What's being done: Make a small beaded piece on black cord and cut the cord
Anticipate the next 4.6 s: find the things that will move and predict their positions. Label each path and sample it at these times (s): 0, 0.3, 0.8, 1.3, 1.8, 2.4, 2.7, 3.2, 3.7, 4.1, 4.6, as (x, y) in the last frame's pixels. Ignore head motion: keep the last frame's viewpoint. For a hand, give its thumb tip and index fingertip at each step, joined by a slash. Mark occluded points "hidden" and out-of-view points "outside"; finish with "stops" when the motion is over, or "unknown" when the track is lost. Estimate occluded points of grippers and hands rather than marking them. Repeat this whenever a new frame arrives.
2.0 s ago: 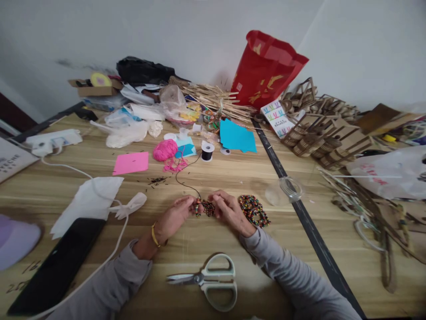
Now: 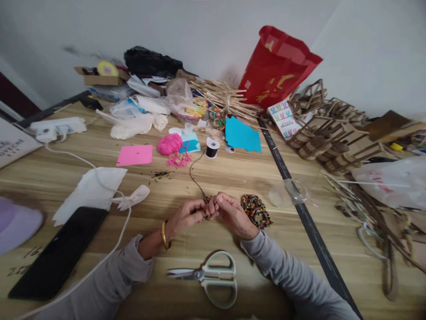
small multicolored beaded piece on black cord: (207, 211) (205, 212) (208, 212) (206, 209) (206, 206) (207, 207) (207, 207) (205, 209) (207, 208) (195, 203) (187, 199)
left hand: (208, 214)/(207, 217) (209, 220)/(211, 225) (209, 216)/(209, 219) (208, 204)/(208, 207) (209, 208)/(209, 205) (208, 211)/(208, 211) (208, 210)/(206, 211) (207, 214)/(204, 215) (209, 210)/(206, 209) (199, 197)/(196, 197) (192, 190)/(190, 189)
right hand: (219, 198)/(216, 210) (216, 202)/(215, 217) (220, 196)/(219, 210) (215, 204)/(217, 195) (210, 209)/(208, 210) (211, 206)/(211, 209) (209, 206)/(210, 209) (207, 211)/(208, 214) (211, 205)/(212, 210) (211, 239)/(203, 224) (219, 275)/(202, 268)

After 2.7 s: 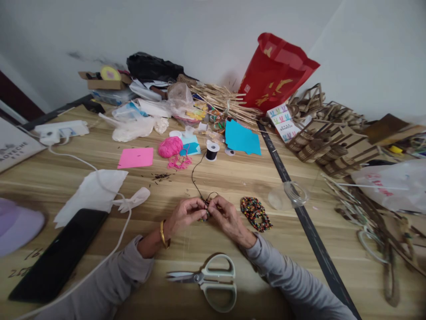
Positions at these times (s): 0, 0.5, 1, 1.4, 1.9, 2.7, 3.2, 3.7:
small multicolored beaded piece on black cord: (206, 210) (205, 211) (207, 210) (195, 206) (187, 201) (180, 192) stops
white-handled scissors: (203, 279) (203, 279) (203, 279) (203, 279) (201, 281) (200, 201) (198, 190) (191, 186)
left hand: (208, 212)/(206, 213) (206, 216)/(203, 217) (208, 213)/(206, 211) (198, 199)/(196, 199) (192, 192)/(190, 191) (180, 183)/(179, 180) stops
right hand: (209, 208)/(210, 212) (206, 213)/(207, 216) (210, 208)/(212, 212) (211, 241)/(203, 227) (218, 278)/(201, 271) (204, 217)/(198, 192) (200, 199)/(194, 183) (191, 194)/(186, 179)

